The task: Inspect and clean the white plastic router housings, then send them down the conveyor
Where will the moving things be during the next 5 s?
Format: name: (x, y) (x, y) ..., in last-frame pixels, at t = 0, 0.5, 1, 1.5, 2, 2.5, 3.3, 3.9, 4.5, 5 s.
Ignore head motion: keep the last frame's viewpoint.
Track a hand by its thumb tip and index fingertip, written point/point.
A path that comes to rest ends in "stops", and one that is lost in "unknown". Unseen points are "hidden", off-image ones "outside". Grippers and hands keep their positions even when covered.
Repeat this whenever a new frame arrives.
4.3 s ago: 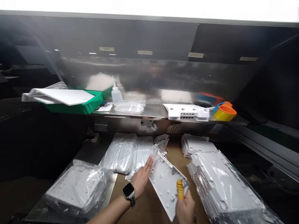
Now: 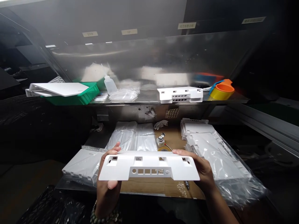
white plastic router housing: (149, 166) (165, 164) (157, 155) (155, 158) (150, 159) (153, 161) (117, 165) (117, 159) (119, 158) (122, 160)
small white wiping cloth: hidden hidden hidden hidden hidden hidden (162, 156) (162, 138) (161, 139) (145, 135)
left hand: (111, 184)/(116, 153) (103, 156)/(133, 143) (125, 167)/(131, 153) (121, 170)/(126, 154) (131, 160)/(132, 157) (135, 164)/(137, 164) (113, 173)/(111, 169) (114, 168)/(111, 164) (115, 169)/(113, 162) (119, 171)/(121, 165)
right hand: (182, 163)/(179, 153) (201, 170)/(194, 160) (197, 161)/(191, 153) (196, 170)/(192, 156) (191, 168)/(188, 153) (191, 164)/(188, 156) (161, 157)/(163, 154) (160, 140)/(161, 138) (158, 140)/(160, 137) (149, 136)/(146, 134)

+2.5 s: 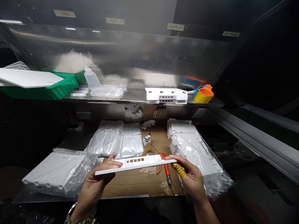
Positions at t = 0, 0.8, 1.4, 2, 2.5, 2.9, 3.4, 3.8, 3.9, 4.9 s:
white plastic router housing: (135, 164) (96, 171) (95, 164) (98, 162) (101, 165) (108, 164) (111, 162) (111, 163) (111, 161) (108, 160)
small white wiping cloth: hidden (148, 156) (148, 138) (147, 139) (128, 136) (136, 134) (129, 144) (137, 135) (120, 153) (116, 155)
left hand: (115, 169)/(117, 169) (89, 180)/(87, 175) (90, 174)/(88, 169) (92, 175)/(89, 168) (97, 178)/(99, 171) (103, 179)/(105, 172) (105, 177)/(108, 171) (106, 175)/(109, 169) (107, 174)/(109, 167) (106, 173)/(107, 166)
right hand: (173, 165)/(171, 157) (147, 158)/(149, 155) (147, 140)/(148, 138) (145, 140)/(147, 137) (132, 137)/(130, 135) (138, 138)/(136, 137) (135, 144)/(131, 143) (138, 139)/(134, 139) (128, 150)/(124, 148) (121, 155)/(116, 155)

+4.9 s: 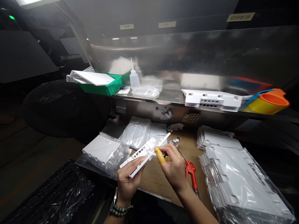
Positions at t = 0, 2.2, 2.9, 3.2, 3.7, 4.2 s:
white plastic router housing: (146, 154) (153, 152) (155, 152) (149, 151) (143, 156) (143, 165)
small white wiping cloth: (155, 151) (147, 174) (140, 177) (188, 155) (183, 159) (188, 142)
left hand: (143, 165)/(146, 159) (142, 142)/(143, 133) (142, 144)/(144, 136) (127, 146)/(135, 137) (119, 147)/(132, 144) (117, 156)/(131, 150)
right hand: (159, 152)/(155, 151) (150, 175)/(147, 175) (144, 179)/(140, 177) (192, 161)/(190, 157) (188, 164)/(184, 161) (195, 148)/(190, 144)

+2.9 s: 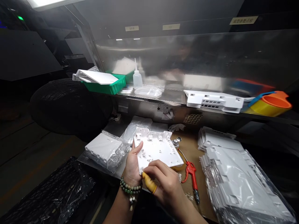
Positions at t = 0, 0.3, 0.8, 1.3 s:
white plastic router housing: (156, 150) (151, 149) (146, 153) (145, 162)
small white wiping cloth: (142, 172) (189, 153) (185, 157) (189, 141)
left hand: (144, 142)/(146, 134) (130, 143)/(138, 135) (122, 144)/(135, 141) (120, 152)/(134, 147)
right hand: (146, 174)/(142, 172) (193, 159)/(191, 155) (189, 162)/(185, 159) (197, 146)/(192, 142)

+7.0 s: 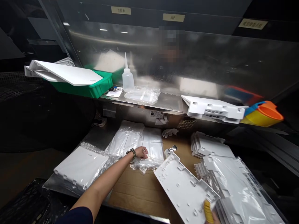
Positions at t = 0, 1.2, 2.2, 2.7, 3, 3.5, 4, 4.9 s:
white plastic router housing: hidden (168, 179) (164, 179) (160, 175) (172, 174) (170, 180) (182, 192) hidden
clear plastic bag: (150, 149) (151, 149) (150, 151) (150, 152) (150, 154) (160, 155) (172, 164) hidden
left hand: (149, 157)/(148, 155) (150, 163)/(150, 158) (152, 157)/(151, 154) (150, 154)/(151, 150) (151, 149)/(153, 141) (157, 151)/(164, 144) (156, 159)/(170, 149) unknown

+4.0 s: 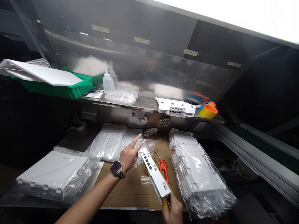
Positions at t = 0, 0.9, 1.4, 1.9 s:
white plastic router housing: (154, 173) hidden hidden (217, 169)
clear plastic bag: (147, 152) hidden hidden (233, 184)

